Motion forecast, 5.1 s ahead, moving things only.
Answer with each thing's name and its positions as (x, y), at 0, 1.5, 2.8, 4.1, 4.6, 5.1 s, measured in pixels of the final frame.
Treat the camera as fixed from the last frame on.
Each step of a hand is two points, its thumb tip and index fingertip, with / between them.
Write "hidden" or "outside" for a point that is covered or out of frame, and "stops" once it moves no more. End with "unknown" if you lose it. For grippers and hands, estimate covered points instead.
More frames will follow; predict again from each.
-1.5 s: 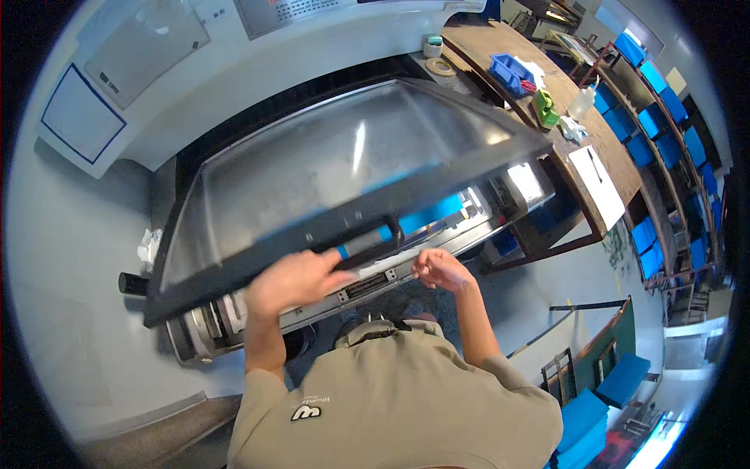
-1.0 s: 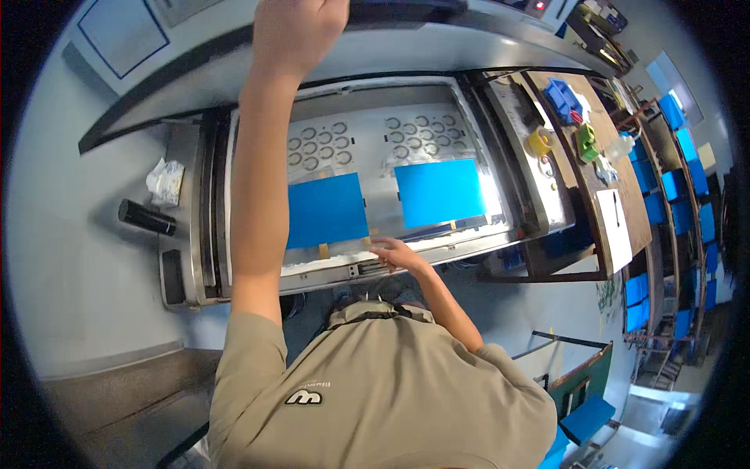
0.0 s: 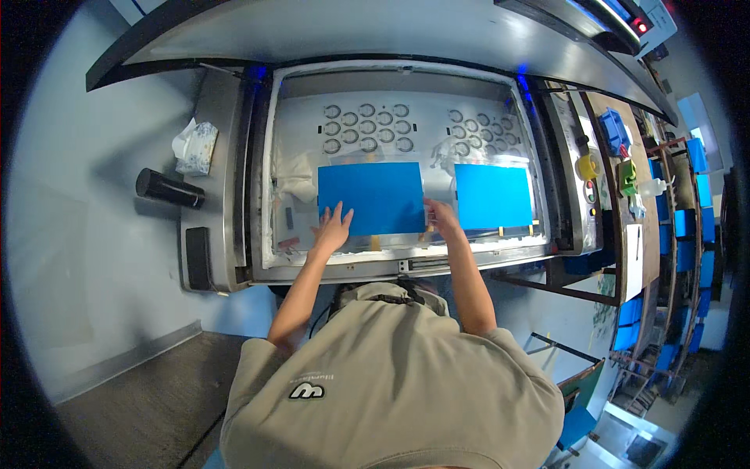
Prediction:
blue rectangular plate: (370, 198) (489, 198) (565, 268) (589, 421) (577, 424) (569, 428)
blue rectangular plate: (493, 196) (485, 200) (554, 267) (586, 418) (573, 423) (565, 428)
left hand: (352, 211)/(339, 202) (447, 200)/(439, 205) (516, 228)/(519, 231) (568, 407)/(559, 408) (570, 408)/(568, 410) (582, 412)/(583, 408)
right hand: (425, 198)/(424, 204) (518, 194)/(517, 194) (599, 305)/(585, 279) (569, 424)/(568, 427) (579, 418)/(578, 421) (552, 424)/(540, 439)

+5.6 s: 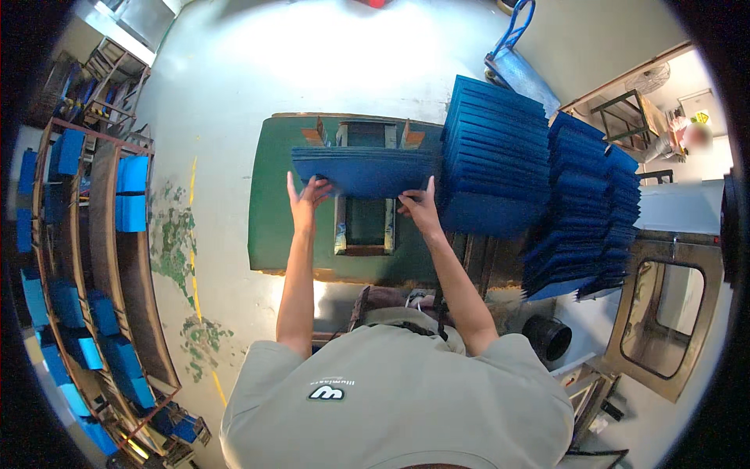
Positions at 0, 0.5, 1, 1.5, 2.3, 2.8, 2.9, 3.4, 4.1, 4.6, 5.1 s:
blue rectangular plate: hidden hidden hidden (493, 217) (500, 242) (435, 420) (443, 440) outside outside (497, 457) (490, 449)
blue rectangular plate: hidden hidden hidden hidden (482, 225) (423, 394) (431, 417) outside outside outside outside
left hand: (318, 182)/(297, 172) (309, 195)/(317, 192) (307, 192)/(313, 185) (340, 214)/(348, 203) (403, 339)/(407, 325) (474, 420)/(479, 413) (487, 427)/(491, 419) (512, 442)/(510, 434) (506, 459)/(496, 453) (508, 449)/(502, 446) (507, 445)/(500, 445)
right hand: (402, 195)/(432, 177) (410, 197)/(404, 190) (412, 193)/(407, 186) (507, 202)/(516, 191) (509, 236)/(514, 231) (435, 410)/(434, 403) (436, 437)/(433, 432) outside outside (500, 459)/(499, 463) (492, 445)/(472, 448)

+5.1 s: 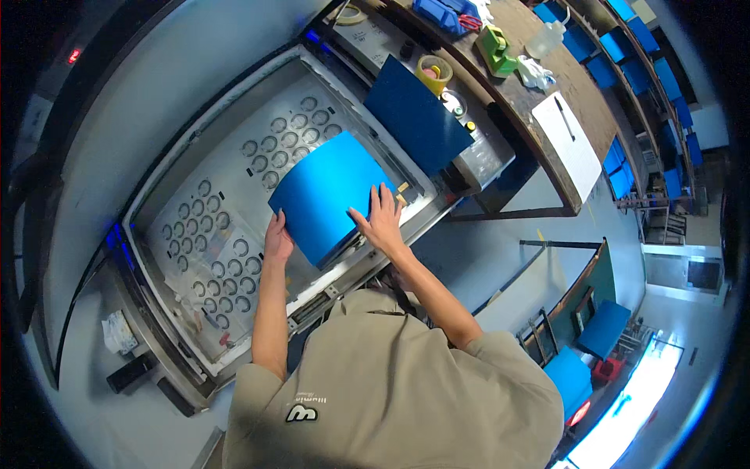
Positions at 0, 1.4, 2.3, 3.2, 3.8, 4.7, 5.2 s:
blue rectangular plate: (332, 197) (332, 198) (389, 237) (333, 197) stops
left hand: (280, 212)/(287, 201) (284, 214)/(286, 202) (334, 216)/(348, 207) (287, 211)/(287, 199) (292, 208)/(290, 197) stops
right hand: (352, 212)/(376, 187) (371, 205)/(405, 187) (371, 203)/(386, 195) (356, 213)/(378, 189) (362, 214)/(381, 189) (351, 221)/(381, 188) (352, 220)/(382, 188)

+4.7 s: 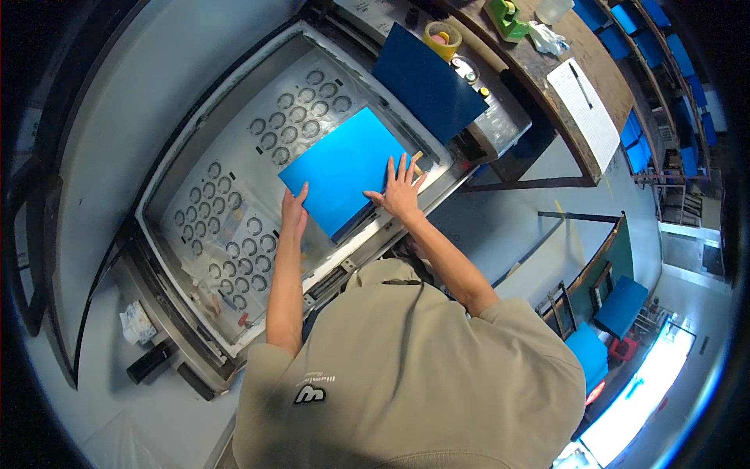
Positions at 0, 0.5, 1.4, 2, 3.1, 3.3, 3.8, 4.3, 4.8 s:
blue rectangular plate: (429, 84) (429, 84) (429, 84) (429, 84) (429, 84) (422, 80) (452, 100) (420, 241) (388, 261)
clear film with ring patterns: (299, 115) (299, 115) (299, 115) (321, 135) (348, 167) stops
left hand: (307, 183)/(300, 172) (307, 183)/(301, 170) (266, 158)/(259, 157) (279, 168)/(278, 171) (384, 207)/(372, 179) (389, 228)/(378, 198) (402, 248)/(389, 224) (376, 270)/(379, 254) (332, 290)/(332, 273)
right hand: (365, 193)/(394, 158) (366, 192)/(395, 158) (367, 195)/(409, 161) (367, 196)/(411, 162) (447, 97)/(468, 68) (440, 79)/(453, 64) (482, 141)/(480, 142) (448, 270)/(446, 261) (457, 272)/(451, 269)

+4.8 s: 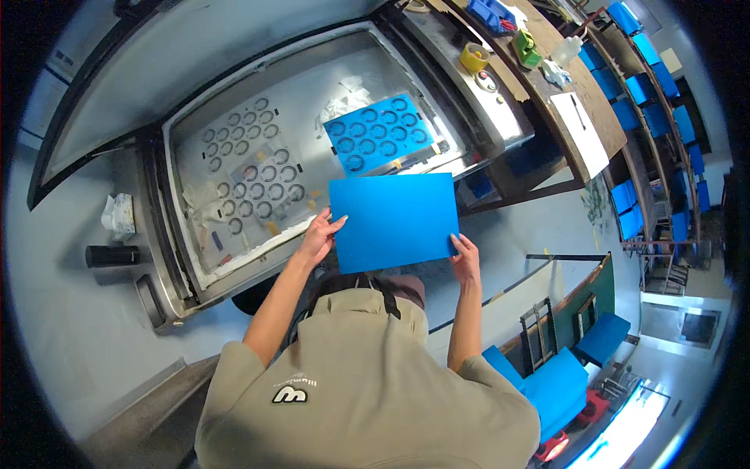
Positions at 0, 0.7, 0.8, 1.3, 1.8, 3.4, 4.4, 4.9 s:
blue rectangular plate: (394, 222) (267, 191) (265, 189) (266, 193) (264, 191) (261, 188) (255, 187) (255, 187)
left hand: (343, 215)/(346, 204) (217, 199)/(228, 194) (214, 199)/(224, 195) (216, 197)/(226, 191) (216, 194)/(222, 190) (219, 193)/(223, 184) (178, 180)/(195, 172) (214, 195)/(222, 185)
right hand: (459, 236)/(453, 234) (291, 199)/(318, 176) (274, 209)/(300, 184) (272, 214)/(303, 195) (281, 208)/(307, 189) (293, 191)/(323, 167) (305, 160)/(295, 143) (274, 188)/(282, 172)

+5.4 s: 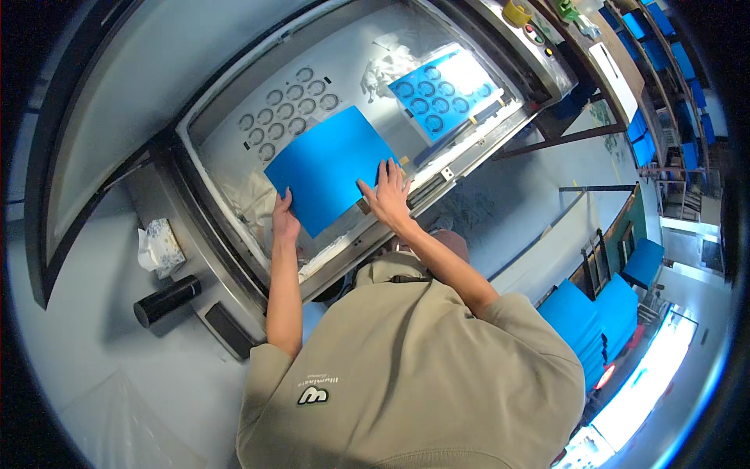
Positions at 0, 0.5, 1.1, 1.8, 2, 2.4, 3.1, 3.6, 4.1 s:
clear film with ring patterns: (287, 111) (287, 111) (287, 111) (287, 111) (287, 111) (289, 109) (334, 170) stops
left hand: (288, 190)/(288, 179) (288, 190)/(288, 179) (293, 191)/(286, 178) (295, 191)/(291, 182) (291, 194)/(288, 205) (283, 129)/(267, 119) (353, 144)/(339, 124) (412, 156)/(415, 142) unknown
right hand: (360, 183)/(385, 163) (361, 187)/(383, 164) (357, 193)/(383, 164) (354, 197)/(381, 163) (357, 196)/(383, 164) (356, 198)/(380, 165) (357, 197)/(379, 163) (381, 203)/(392, 171) (452, 190)/(454, 182)

